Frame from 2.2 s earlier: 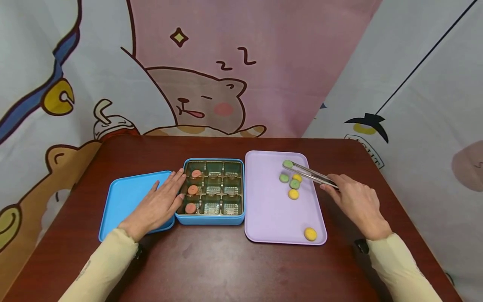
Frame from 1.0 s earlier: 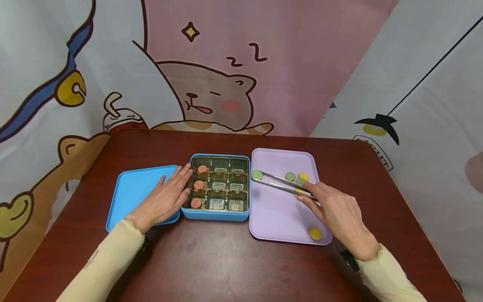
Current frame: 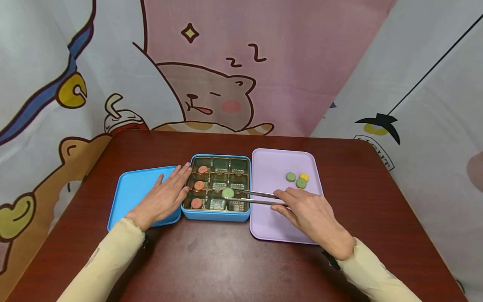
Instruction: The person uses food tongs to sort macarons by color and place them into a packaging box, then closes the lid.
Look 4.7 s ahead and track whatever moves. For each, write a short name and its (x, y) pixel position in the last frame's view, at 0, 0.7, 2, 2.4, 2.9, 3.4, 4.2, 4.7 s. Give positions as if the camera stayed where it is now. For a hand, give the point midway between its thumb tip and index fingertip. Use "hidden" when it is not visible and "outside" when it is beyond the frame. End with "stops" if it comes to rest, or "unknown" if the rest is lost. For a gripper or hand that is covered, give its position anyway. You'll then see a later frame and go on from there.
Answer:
metal food tongs: (257, 198) (249, 201) (245, 201) (245, 201) (245, 200) (252, 195) (315, 179) (336, 195)
green macaron: (228, 193) (220, 199) (217, 200) (216, 200) (217, 205) stops
right hand: (279, 204) (269, 205) (265, 204) (264, 204) (265, 203) (273, 199) (336, 191) (357, 204)

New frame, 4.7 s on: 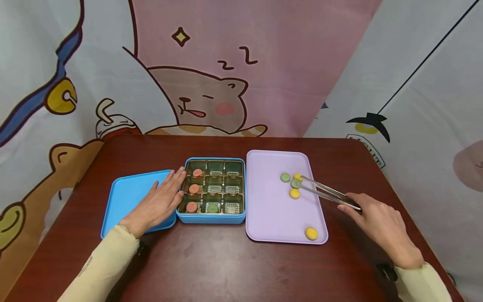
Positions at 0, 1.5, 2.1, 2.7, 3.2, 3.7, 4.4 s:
metal food tongs: (329, 194) (312, 195) (304, 201) (304, 201) (301, 197) (286, 188) (261, 185)
green macaron: (296, 184) (286, 188) (278, 196) (276, 196) (273, 190) (257, 181) (230, 180)
right hand: (350, 203) (335, 204) (327, 209) (326, 210) (321, 204) (305, 194) (281, 190)

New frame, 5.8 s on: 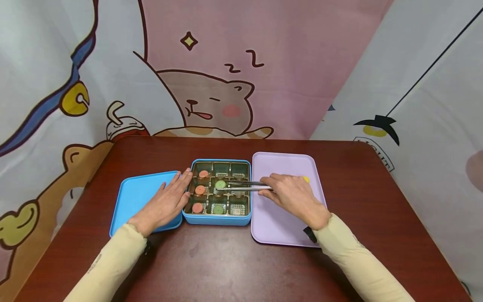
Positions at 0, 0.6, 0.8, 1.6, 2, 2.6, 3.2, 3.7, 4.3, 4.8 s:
metal food tongs: (248, 186) (248, 186) (249, 185) (293, 173) (310, 183) (318, 191) stops
right hand: (266, 190) (265, 189) (267, 189) (316, 185) (332, 195) (341, 202) (337, 202) stops

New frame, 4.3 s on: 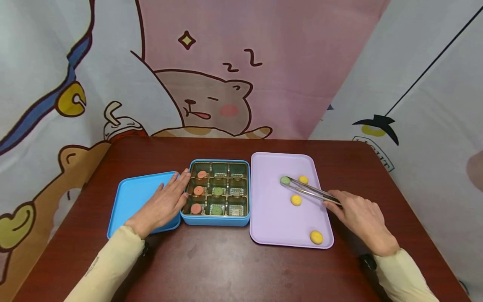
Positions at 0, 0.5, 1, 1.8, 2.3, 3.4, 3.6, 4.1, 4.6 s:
metal food tongs: (312, 191) (314, 190) (314, 190) (312, 188) (305, 186) (272, 178) (266, 177) (256, 175) (252, 175)
green macaron: (285, 180) (286, 179) (285, 178) (282, 175) (276, 173) (243, 168) (236, 169) (227, 169) (223, 169)
right hand: (332, 201) (334, 200) (334, 200) (333, 199) (327, 197) (294, 187) (288, 186) (276, 183) (271, 182)

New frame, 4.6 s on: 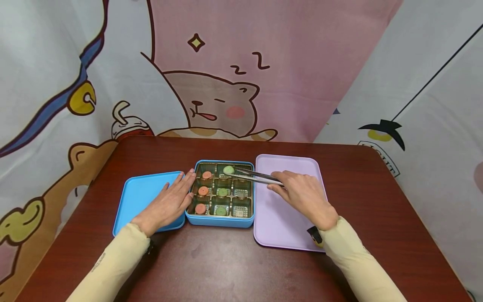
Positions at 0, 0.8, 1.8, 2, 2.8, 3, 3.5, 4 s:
metal food tongs: (257, 177) (252, 175) (286, 184) (294, 187) (331, 193) (338, 195) (343, 199) (340, 198)
right hand: (276, 184) (271, 182) (307, 192) (317, 196) (356, 207) (362, 209) (368, 214) (364, 212)

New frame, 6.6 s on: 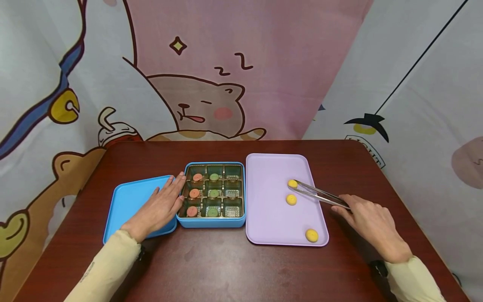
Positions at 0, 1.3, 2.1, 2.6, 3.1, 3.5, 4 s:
metal food tongs: (321, 195) (309, 194) (283, 198) (267, 207) (264, 207) (263, 206) (279, 198)
yellow macaron: (293, 184) (280, 182) (252, 190) (235, 203) (232, 206) (230, 212) (230, 212)
right hand: (342, 206) (331, 204) (307, 206) (291, 211) (287, 210) (288, 210) (302, 205)

